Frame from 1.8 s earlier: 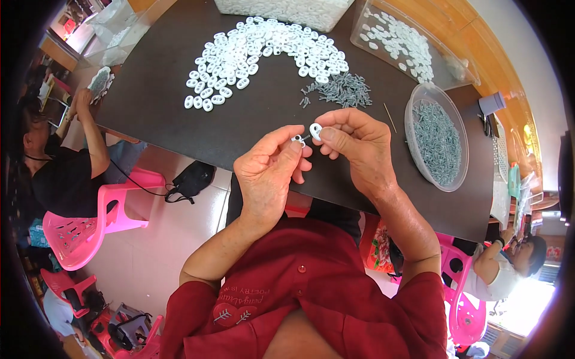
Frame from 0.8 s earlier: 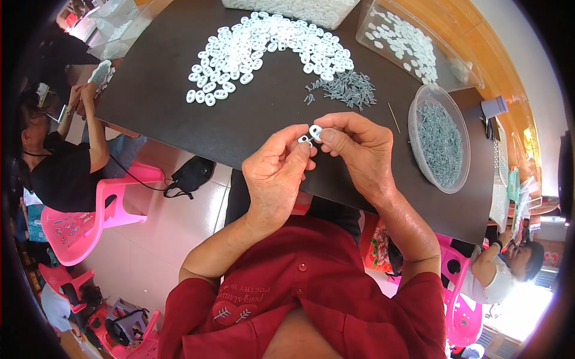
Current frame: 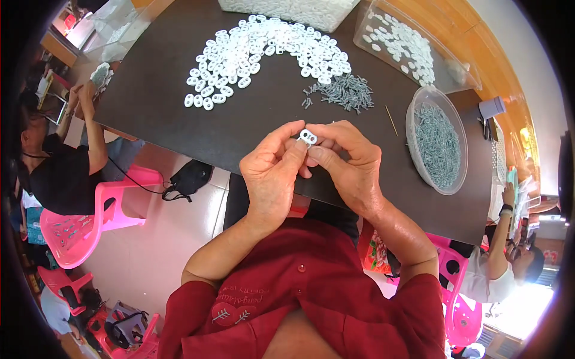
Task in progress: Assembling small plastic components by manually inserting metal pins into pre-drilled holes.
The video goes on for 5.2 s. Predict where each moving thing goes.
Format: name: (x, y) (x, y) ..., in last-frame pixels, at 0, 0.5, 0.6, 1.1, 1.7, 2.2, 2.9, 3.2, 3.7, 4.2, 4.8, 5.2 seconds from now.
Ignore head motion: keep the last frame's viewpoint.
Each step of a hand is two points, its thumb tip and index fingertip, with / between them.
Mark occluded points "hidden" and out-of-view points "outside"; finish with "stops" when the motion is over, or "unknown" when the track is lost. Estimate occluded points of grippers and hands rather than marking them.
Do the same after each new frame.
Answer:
white oval two-hole plastic shell: (308, 136) (310, 138) (310, 137) (310, 139) (311, 141) (310, 143) (310, 143) (314, 147) (313, 153) (313, 161) (339, 134) (444, 31)
small white plastic insert: (304, 143) (307, 145) (307, 145) (308, 147) (309, 150) (309, 151) (309, 152) (313, 155) (312, 161) hidden hidden hidden
left hand: (302, 143)/(304, 123) (301, 144)/(303, 124) (301, 144)/(302, 125) (302, 146)/(303, 128) (302, 148)/(305, 129) (303, 150)/(304, 131) (302, 151)/(304, 129) (307, 156)/(309, 134) (305, 162)/(305, 141) (306, 167)/(304, 147) (311, 156)/(308, 126) (250, 114)/(250, 103)
right hand: (318, 149)/(311, 130) (315, 152)/(313, 129) (315, 151)/(313, 130) (312, 154)/(313, 132) (316, 155)/(315, 131) (316, 159)/(315, 136) (315, 156)/(315, 134) (315, 154)/(320, 137) (310, 161)/(319, 144) (315, 162)/(320, 148) (349, 140)/(352, 126) (446, 31)/(448, 28)

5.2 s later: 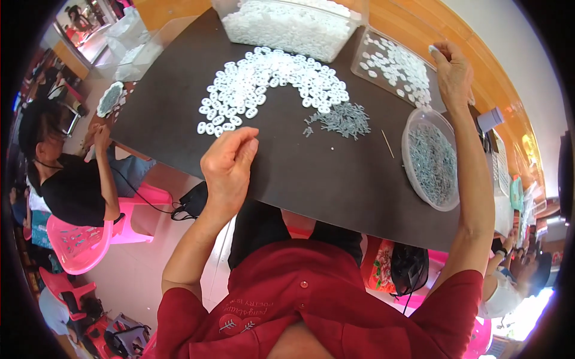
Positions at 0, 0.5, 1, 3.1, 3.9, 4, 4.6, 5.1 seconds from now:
small gray metal pin: hidden hidden hidden hidden hidden hidden (323, 161) (316, 171)
left hand: (255, 142)/(254, 133) (248, 124)/(251, 122) (266, 141)/(273, 134) (269, 98)/(280, 92) (282, 109)/(285, 106) (282, 111)/(284, 106) (307, 156)/(309, 159) (310, 167)/(312, 169)
right hand: (433, 50)/(436, 46) (349, 107)/(344, 102) (313, 132)/(313, 129) (331, 154)/(333, 154) (330, 163)/(328, 159) (330, 164)/(328, 159) (327, 168)/(325, 156) (323, 173)/(323, 159)

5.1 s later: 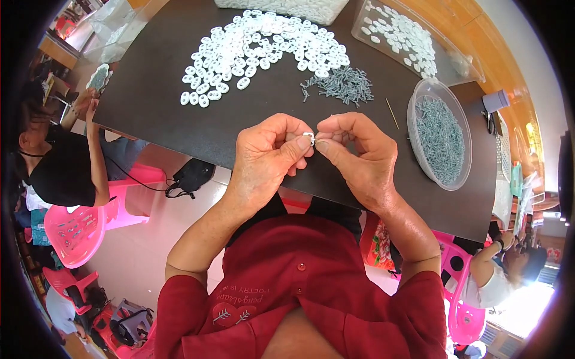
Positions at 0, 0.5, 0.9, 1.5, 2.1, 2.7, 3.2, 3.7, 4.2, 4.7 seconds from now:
white oval two-hole plastic shell: (243, 83) (243, 83) (243, 83) (243, 83) (268, 101) (298, 125) (313, 132) stops
small white plastic insert: (309, 138) (310, 143) (304, 136) (282, 130) (253, 128) (273, 125) (289, 131) (296, 136) (297, 140) (300, 142)
small gray metal pin: (315, 141) (314, 139) (313, 137) (291, 128) (261, 125) (282, 122) (299, 127) (305, 133) stops
left hand: (309, 136)/(311, 138) (313, 145)/(312, 145) (305, 134)/(308, 135) (279, 129)/(284, 129) (248, 126)/(254, 126) (269, 125)/(275, 122) (284, 128)/(290, 126) (291, 135)/(296, 126) (293, 140)/(297, 128) (299, 142)/(300, 131)
right hand: (323, 143)/(323, 127) (320, 148)/(320, 135) (320, 141)/(317, 131) (309, 114)/(302, 106) (250, 88)/(253, 84) (303, 132)/(297, 119) (316, 138)/(312, 123) (322, 129)/(319, 120) stops

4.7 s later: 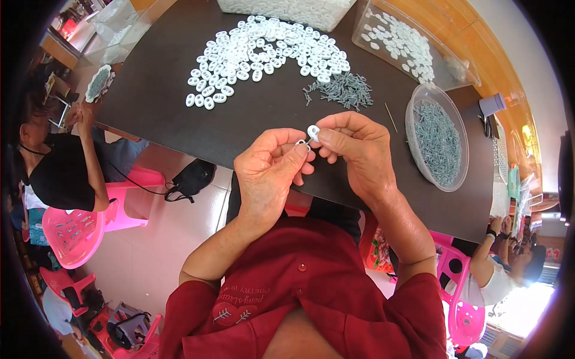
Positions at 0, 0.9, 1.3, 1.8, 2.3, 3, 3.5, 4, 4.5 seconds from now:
right hand: (323, 132)/(319, 124) (323, 136)/(319, 129) (320, 140)/(316, 128) (318, 143)/(314, 133) (311, 156)/(313, 136) (316, 150)/(315, 132) (313, 155)/(313, 130) (315, 159)/(316, 136) (313, 154)/(316, 133)

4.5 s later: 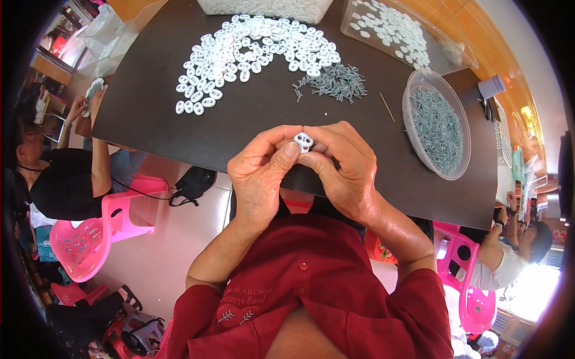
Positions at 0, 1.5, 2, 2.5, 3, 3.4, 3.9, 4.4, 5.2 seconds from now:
white oval two-hole plastic shell: (304, 140) (303, 152) (305, 164) (386, 91) (447, 6) hidden hidden hidden hidden
small white plastic insert: (303, 148) (302, 160) hidden hidden hidden hidden hidden hidden hidden
left hand: (296, 146)/(298, 129) (288, 160)/(293, 140) (297, 170)/(298, 151) (291, 148)/(290, 130) (217, 104)/(215, 92) (224, 90)/(224, 84) (245, 112)/(246, 105) (250, 113)/(251, 106) (271, 139)/(276, 130)
right hand: (307, 152)/(308, 130) (297, 161)/(310, 142) (300, 169)/(310, 154) (390, 98)/(393, 83) (446, 4)/(447, 3) (359, 52)/(352, 46) (309, 103)/(301, 100) (319, 98)/(312, 90) (310, 111)/(302, 108)

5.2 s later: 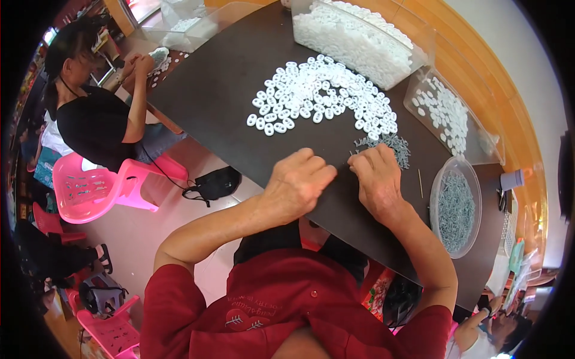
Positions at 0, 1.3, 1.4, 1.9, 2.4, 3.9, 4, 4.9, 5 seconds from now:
left hand: (322, 180)/(331, 174) (293, 85)/(312, 79) (302, 80)/(308, 78) (298, 93)/(303, 91) (309, 99)/(310, 96) (352, 188)/(354, 184) (352, 189)/(354, 185) (351, 200)/(358, 190) (351, 200)/(359, 191)
right hand: (360, 167)/(356, 162) (376, 186)/(375, 181) (376, 187)/(376, 182) (376, 189)/(377, 185) (378, 187)/(377, 182) (366, 199)/(369, 188) (366, 199)/(369, 188) (361, 201)/(364, 193) (361, 201)/(364, 193)

